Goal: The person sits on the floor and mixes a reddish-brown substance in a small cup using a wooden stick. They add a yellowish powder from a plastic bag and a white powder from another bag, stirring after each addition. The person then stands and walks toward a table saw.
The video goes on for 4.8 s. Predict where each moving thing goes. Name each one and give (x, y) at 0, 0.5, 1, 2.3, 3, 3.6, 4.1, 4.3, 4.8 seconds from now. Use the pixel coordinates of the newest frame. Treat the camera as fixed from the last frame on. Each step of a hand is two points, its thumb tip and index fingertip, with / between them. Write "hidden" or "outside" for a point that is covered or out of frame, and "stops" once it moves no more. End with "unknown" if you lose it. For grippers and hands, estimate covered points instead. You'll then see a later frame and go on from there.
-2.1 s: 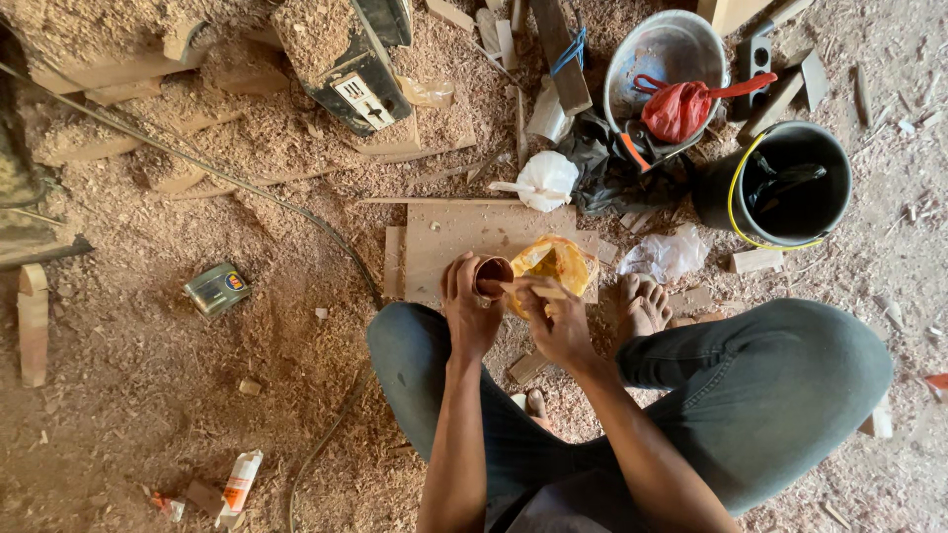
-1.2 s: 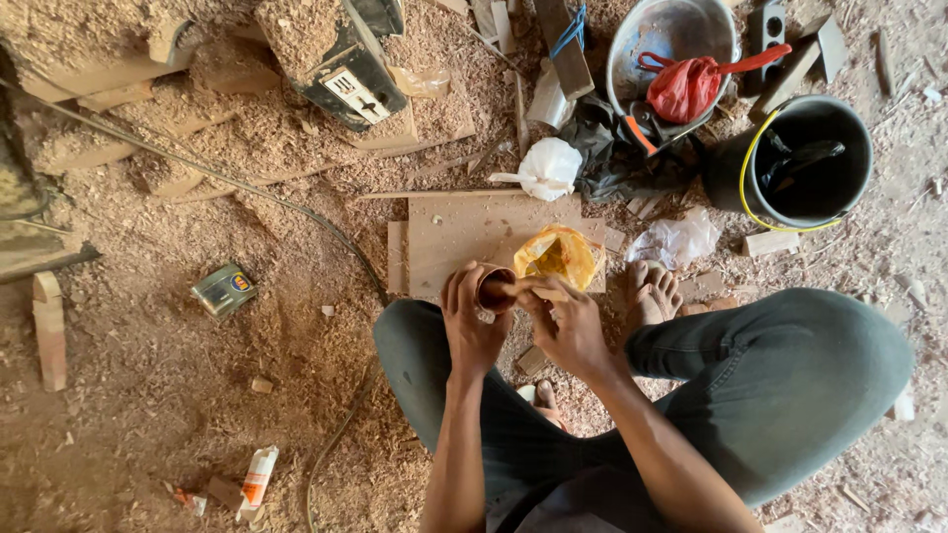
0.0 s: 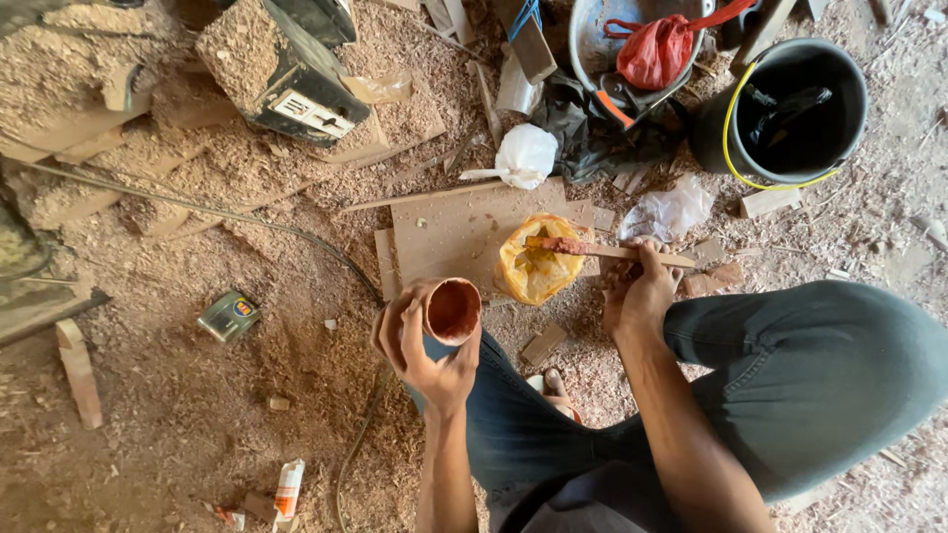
small reddish-brown cup: (452, 309) (448, 304) (470, 248) stops
flat wooden stirring stick: (615, 252) (603, 267) (597, 269) (599, 267) (602, 267) (602, 268) (595, 265) (602, 266) (617, 259)
plastic bag of yellow powder: (539, 259) (539, 259) (539, 259) (562, 269) (554, 268) (559, 271) (558, 268) (560, 270) (559, 277)
left hand: (476, 311)/(414, 302) (481, 304)/(410, 291) (496, 245)/(449, 236) (540, 255)/(523, 214) (518, 251)/(499, 224) (538, 254)/(515, 235) (522, 250)/(515, 230) (523, 251)/(512, 232) (482, 258)/(437, 235)
right hand: (645, 244)/(638, 244) (624, 260)/(617, 258) (615, 265)/(605, 267) (616, 265)/(605, 267) (621, 267)/(606, 266) (620, 268)/(606, 270) (615, 265)/(601, 266) (623, 266)/(607, 269) (643, 256)/(625, 255)

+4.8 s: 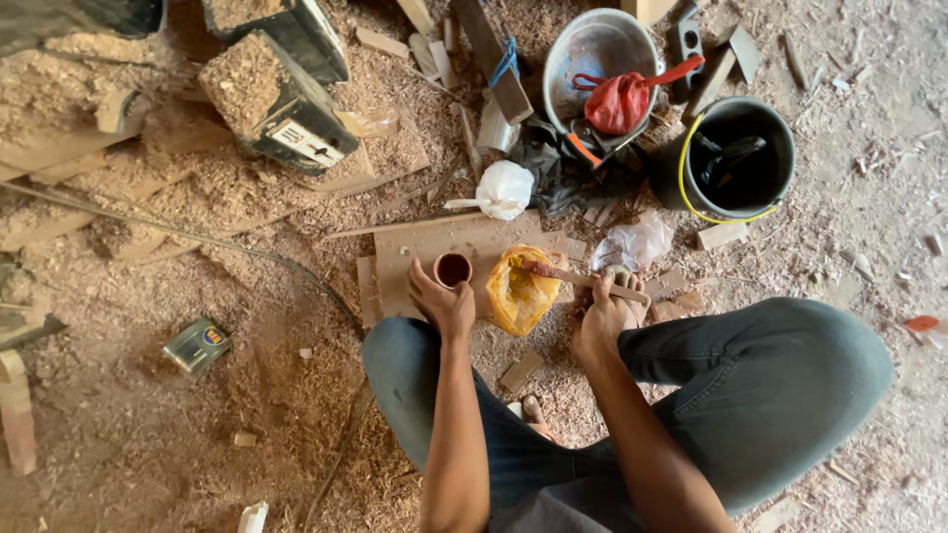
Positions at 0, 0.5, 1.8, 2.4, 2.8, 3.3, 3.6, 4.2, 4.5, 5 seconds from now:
small reddish-brown cup: (452, 271) (458, 272) (465, 294) (459, 321) (448, 338) (443, 334) (436, 335) (442, 339) stops
flat wooden stirring stick: (585, 281) (561, 279) (483, 307) (491, 318) (498, 318) (579, 290) (590, 292) (473, 349) (454, 340) (458, 348)
left hand: (461, 283)/(418, 262) (477, 274)/(440, 256) (481, 305)/(449, 271) (479, 332)/(444, 298) (468, 350)/(430, 314) (469, 346)/(420, 315) (463, 338)/(406, 325) (469, 344)/(413, 328) (472, 349)/(420, 326) (474, 355)/(428, 324)
right hand: (608, 277)/(593, 278) (593, 274)/(577, 280) (497, 300)/(489, 294) (494, 323)/(486, 318) (516, 322)/(504, 325) (625, 286)/(607, 291) (634, 292)/(619, 299) (473, 375)/(465, 346) (470, 370)/(456, 344) (466, 356)/(456, 339)

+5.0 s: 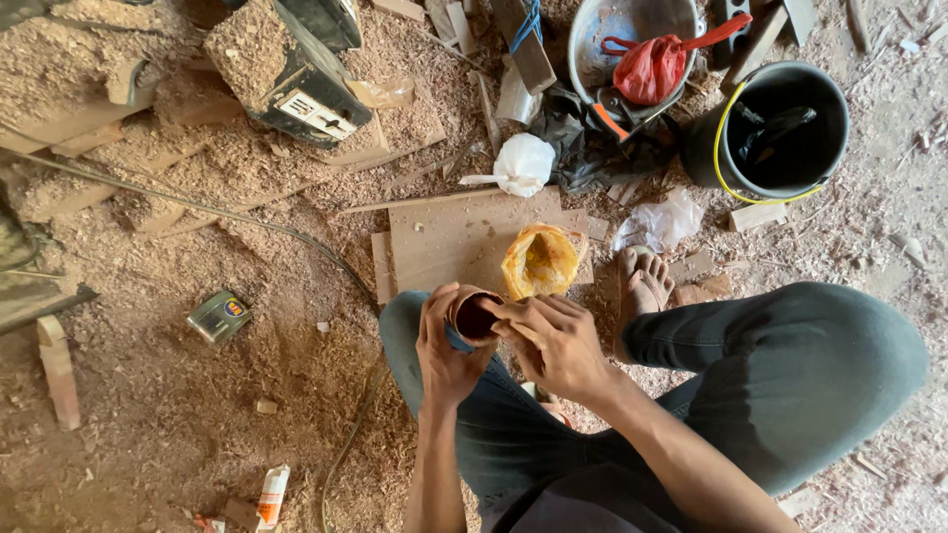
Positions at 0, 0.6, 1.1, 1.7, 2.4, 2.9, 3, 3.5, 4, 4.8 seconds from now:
small reddish-brown cup: (474, 315) (463, 303) (457, 218) (462, 238) stops
flat wooden stirring stick: (517, 326) (486, 327) (468, 200) (487, 223) stops
plastic bag of yellow powder: (542, 262) (542, 262) (538, 244) (541, 234) (551, 255) (524, 300) (531, 311) (559, 350) (565, 342) (563, 294)
left hand: (503, 327)/(458, 294) (484, 313)/(442, 278) (485, 220)/(437, 205) (535, 249)/(534, 255) (478, 257)/(484, 267) (459, 280)/(472, 276) (458, 269)/(480, 285) (545, 287)/(561, 273) (558, 286)/(590, 296) (556, 273)/(566, 248)
right hand: (500, 330)/(491, 311) (499, 349)/(495, 306) (569, 231)/(594, 213) (578, 210)/(576, 198) (631, 224)/(637, 197) (575, 269)/(558, 242) (573, 270)/(549, 252) (555, 293)/(552, 246) (559, 287)/(549, 266) (578, 262)/(570, 250)

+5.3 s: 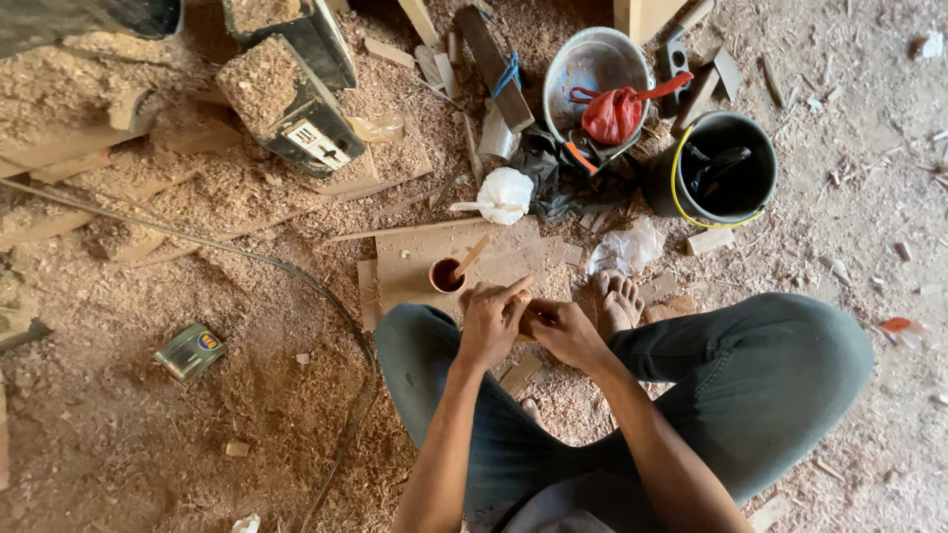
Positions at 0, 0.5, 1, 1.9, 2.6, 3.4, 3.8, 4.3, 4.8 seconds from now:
plastic bag of yellow powder: (524, 315) (519, 329) (555, 291) (562, 93) stops
plastic bag of white powder: (504, 195) (504, 195) (504, 195) (490, 209) (506, 268) (522, 279) (533, 282) (528, 274) (530, 273)
left hand: (525, 300)/(527, 281) (509, 293)/(530, 308) (539, 250)/(539, 260) (499, 331)/(496, 322) (508, 270)/(511, 254) (508, 269)/(510, 268) (513, 273)/(513, 263) (513, 263)/(516, 268) (509, 263)/(515, 267)
right hand: (536, 325)/(525, 313) (523, 320)/(519, 311) (592, 298)/(584, 297) (513, 209)/(503, 200) (542, 264)/(536, 266) (561, 269)/(559, 264) (557, 276)/(551, 260) (559, 277)/(553, 278) (556, 268)/(553, 260)

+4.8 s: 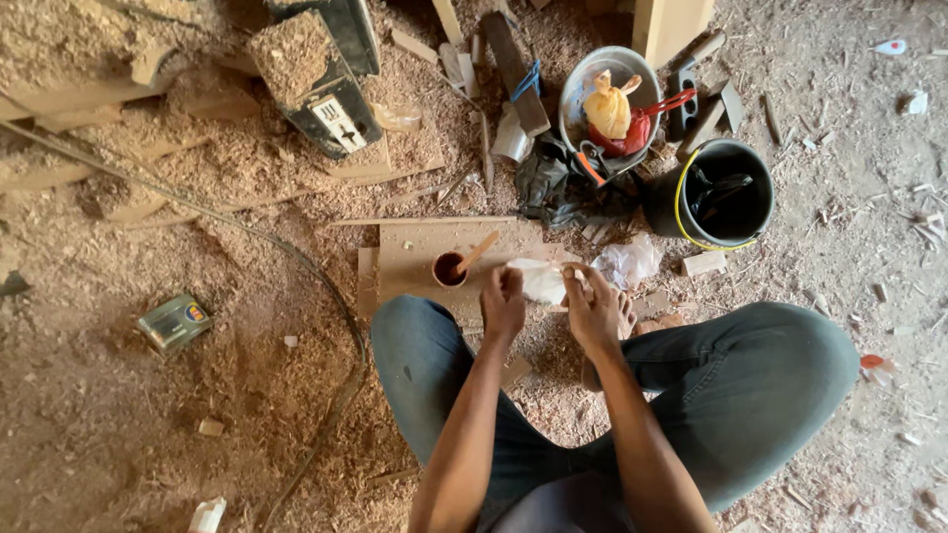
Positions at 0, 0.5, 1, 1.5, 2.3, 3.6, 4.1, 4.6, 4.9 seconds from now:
plastic bag of white powder: (541, 281) (543, 287) (552, 283) (554, 292) (521, 289) (526, 247) (524, 239) stops
left hand: (520, 271)/(524, 276) (529, 288)/(529, 290) (532, 299)/(525, 284) (553, 327)/(527, 284) (452, 276)/(505, 237) (489, 275)/(522, 243) (489, 274)/(519, 239) (501, 260)/(527, 232) (499, 256)/(528, 228)
right hand: (566, 279)/(563, 271) (575, 275)/(573, 256) (596, 272)/(595, 254) (597, 277)/(590, 269) (535, 247)/(525, 209) (441, 211)/(444, 206) (444, 209)/(444, 202) (445, 210)/(449, 205) (443, 218)/(445, 213)

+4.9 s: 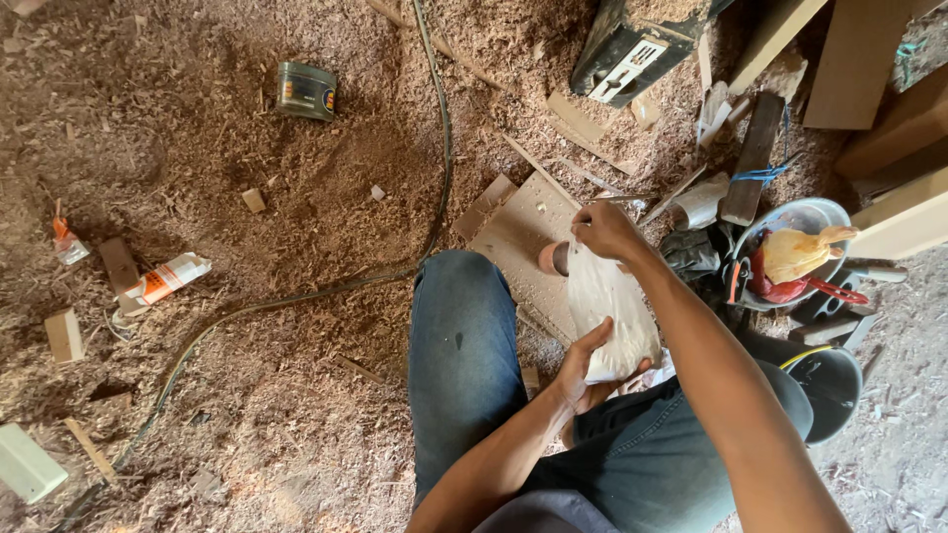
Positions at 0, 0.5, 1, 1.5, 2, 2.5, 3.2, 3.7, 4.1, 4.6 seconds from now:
small reddish-brown cup: (554, 259) (554, 259) (554, 259) (554, 259) (554, 259) (554, 259) (539, 270) (549, 282) (551, 285) (548, 290)
plastic bag of white powder: (612, 314) (610, 313) (609, 311) (613, 329) (665, 369) (684, 261) (657, 223) stops
left hand: (607, 318)/(640, 325) (608, 315)/(639, 322) (609, 317)/(640, 332) (615, 353)/(634, 362) (592, 367)/(577, 345) (553, 274)/(534, 269) (527, 284)/(538, 255) (535, 294)/(555, 252) (534, 297)/(559, 253) (528, 302)/(552, 270)
right hand: (574, 230)/(576, 227) (572, 226)/(574, 225) (574, 226)/(575, 229) (627, 259)/(622, 248) (710, 358)/(706, 332) (738, 261)/(746, 246) (565, 268)/(554, 273) (570, 289)/(563, 285) stops

